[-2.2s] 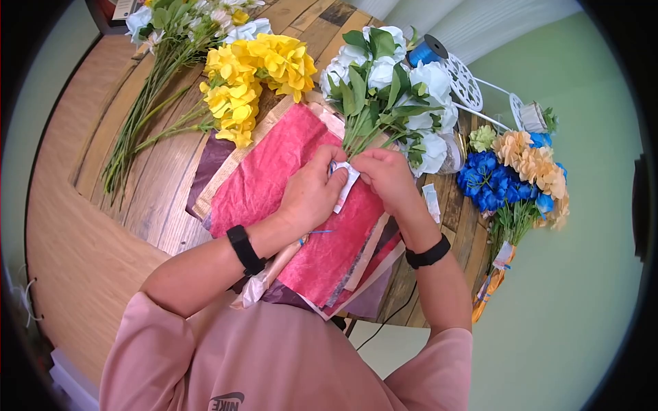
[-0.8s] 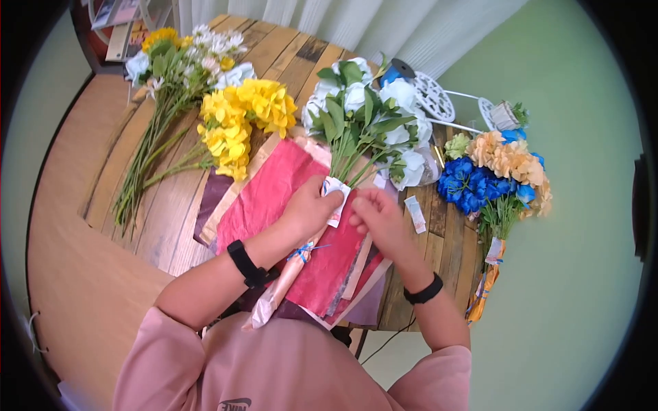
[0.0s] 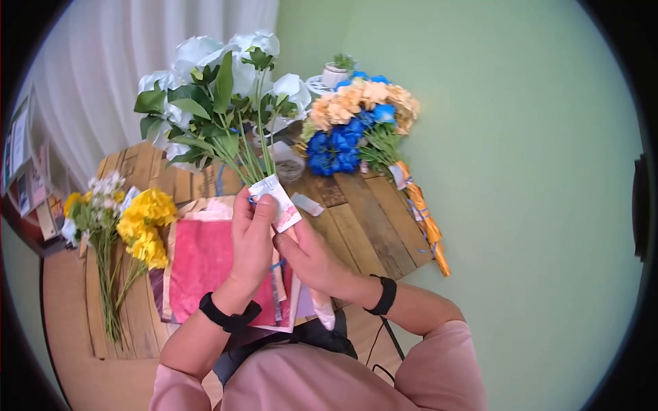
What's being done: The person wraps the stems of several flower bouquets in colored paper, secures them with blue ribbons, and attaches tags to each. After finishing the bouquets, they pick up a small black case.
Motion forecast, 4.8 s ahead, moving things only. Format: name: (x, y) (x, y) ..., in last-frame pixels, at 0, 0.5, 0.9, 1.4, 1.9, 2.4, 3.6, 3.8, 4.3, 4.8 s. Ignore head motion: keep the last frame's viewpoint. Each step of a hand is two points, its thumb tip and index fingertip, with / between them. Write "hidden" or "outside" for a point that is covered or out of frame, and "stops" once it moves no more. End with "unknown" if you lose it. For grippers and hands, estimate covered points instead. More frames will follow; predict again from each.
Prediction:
wrapped white rose bouquet: (245, 149) (398, 133) (406, 128) (392, 138) (388, 145) (376, 141) (394, 145) (382, 142) stops
bunch of white daisies and sunflowers: (103, 236) (103, 236) (103, 236) (103, 236) (103, 236) (103, 236) (103, 236) (103, 236) (103, 236) (107, 252)
left hand: (265, 195)/(265, 183) (394, 203)/(386, 182) (374, 238)/(370, 225) (373, 228)/(369, 216) (364, 227)/(361, 216) (347, 226)/(347, 217) (326, 230)/(324, 220) (319, 232)/(316, 221) (250, 239)/(250, 227) (106, 286)/(97, 282)
right hand: (281, 239)/(278, 215) (415, 203)/(411, 189) (422, 192)/(420, 178) (413, 183)/(409, 181) (410, 186)/(407, 184) (405, 180)/(416, 164) (407, 177)/(418, 166) (408, 171)/(425, 155) (346, 183)/(342, 165) (177, 304)/(172, 296)

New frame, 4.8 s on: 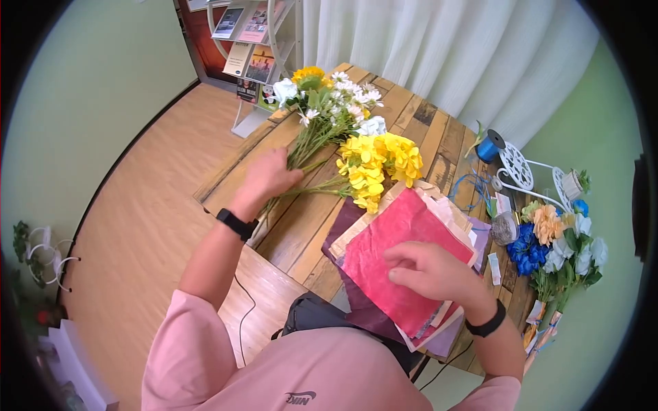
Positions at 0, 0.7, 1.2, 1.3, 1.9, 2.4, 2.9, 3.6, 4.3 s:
bunch of white daisies and sunflowers: (311, 142) (320, 133) (327, 145) (325, 146) (326, 143) (346, 143) (353, 136) (376, 121) (469, 121)
sprig of pale white roses: (285, 91) (284, 96) (288, 106) (285, 100) (291, 101) (305, 94) (303, 99) (317, 97) (299, 106)
left hand: (295, 172)/(284, 159) (298, 179)/(298, 166) (306, 196)/(299, 169) (305, 194)/(297, 170) (306, 188)/(300, 181) (326, 215)/(325, 198) (317, 192)/(312, 185) (322, 193)/(307, 179) (321, 211)/(310, 179)
right hand: (395, 275)/(388, 260) (338, 236)/(341, 222) (333, 219)/(335, 217) (333, 221)/(334, 216) (321, 187)/(321, 193) (324, 172)/(318, 184) (326, 174)/(326, 174) (354, 154)/(351, 157) (447, 164)/(447, 176)

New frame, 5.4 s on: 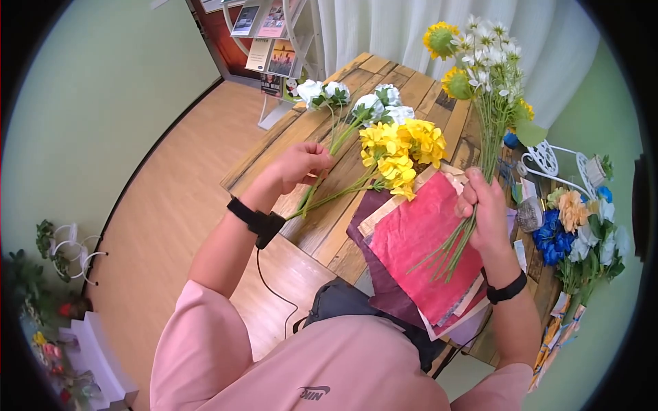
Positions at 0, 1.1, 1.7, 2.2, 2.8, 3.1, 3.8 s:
bunch of white daisies and sunflowers: (490, 134) (492, 138) (480, 148) (460, 131) (467, 107) (469, 118) (429, 92)
loose green stem: (313, 189) (385, 194) (422, 201) (475, 179) (480, 157) (483, 154) (489, 197)
left hand: (332, 159)/(329, 161) (393, 189)/(388, 186) (426, 200)/(424, 197) (446, 219)/(449, 197) (460, 215)/(462, 174) (452, 207)/(456, 172) (436, 178)/(431, 163)
right hand: (474, 171)/(472, 178) (473, 178)/(472, 185) (462, 184)/(458, 185) (445, 179)/(440, 179) (454, 162)/(447, 161) (459, 156)/(446, 166) (482, 176)/(477, 173)

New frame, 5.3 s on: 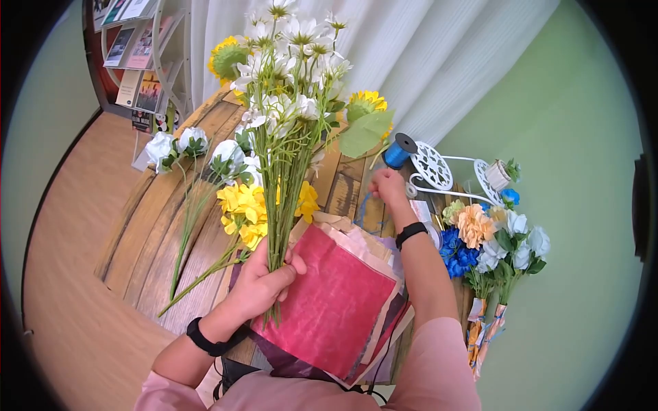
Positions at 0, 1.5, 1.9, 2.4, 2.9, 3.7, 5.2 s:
bunch of white daisies and sunflowers: (285, 159) (430, 223) (397, 239) (398, 241) (403, 243) (429, 241) (376, 181)
loose green stem: (377, 158) (371, 172) stops
left hand: (293, 272)/(288, 256) (340, 298)/(352, 303) (388, 236)/(397, 249) (386, 263)/(385, 267) (392, 265)/(390, 262) (384, 250)/(381, 244) (407, 198)/(401, 208)
right hand: (373, 176)/(372, 177) (397, 242)/(393, 256) (381, 284)/(368, 295) (380, 283)/(369, 284) (386, 278)/(368, 276) (403, 264)/(391, 255) (419, 296)/(392, 294)

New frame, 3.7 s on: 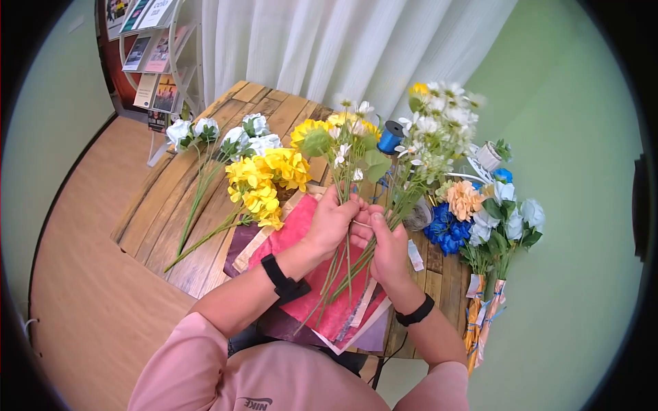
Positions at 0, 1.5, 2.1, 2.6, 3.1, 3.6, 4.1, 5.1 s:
bunch of white daisies and sunflowers: (401, 190) (348, 139) (361, 153) (389, 175) (403, 176) (400, 172) (386, 175) (371, 182)
yellow hydrangea bunch: (264, 181) (264, 181) (264, 181) (264, 181) (282, 176) (207, 102) (216, 128) (209, 128)
left hand: (360, 198)/(358, 195) (375, 151)/(373, 161) (387, 179)/(383, 187) (363, 249)/(354, 221) (240, 217)/(238, 212) (204, 172)/(199, 165) (194, 190)/(197, 171) (201, 188)/(187, 157)
right hand: (378, 211)/(368, 205) (402, 252)/(378, 253) (398, 251)/(384, 254) (376, 231)/(372, 224) (387, 231)/(381, 223) (383, 228)/(376, 221) (371, 232)/(366, 226) (358, 230)/(354, 225)

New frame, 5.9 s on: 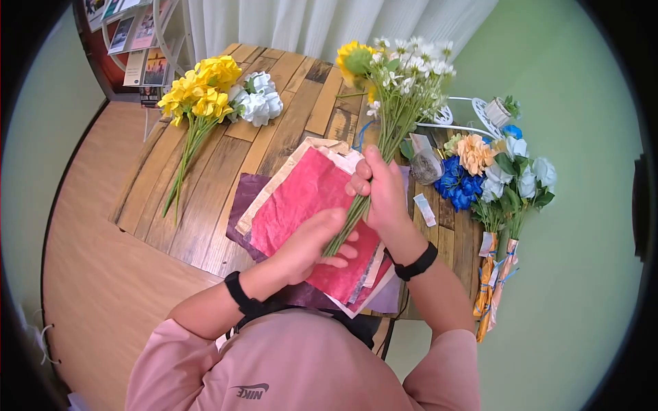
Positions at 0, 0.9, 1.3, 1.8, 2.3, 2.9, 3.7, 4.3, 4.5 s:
bunch of white daisies and sunflowers: (394, 128) (389, 114) (389, 118) (389, 114) (380, 125) (402, 132) (346, 145) (338, 150) (336, 146)
red wrapping paper sheet: (314, 218) (314, 218) (314, 218) (314, 218) (320, 222) (332, 222) (335, 235) (341, 233) (340, 231)
left hand: (350, 221)/(355, 233) (334, 206)/(327, 210) (333, 222)/(326, 222) (352, 206)/(355, 216) (291, 204)/(275, 190) (298, 188)/(303, 176) (298, 210)/(297, 197) (311, 218)/(312, 212) (308, 206)/(312, 200)
right hand: (369, 148)/(370, 159) (349, 153)/(345, 163) (366, 142)/(360, 151) (377, 138)/(367, 144) (365, 160)/(364, 167) (383, 165)/(383, 163) (334, 187)/(336, 192) (326, 187)/(328, 196) (330, 187)/(333, 197)

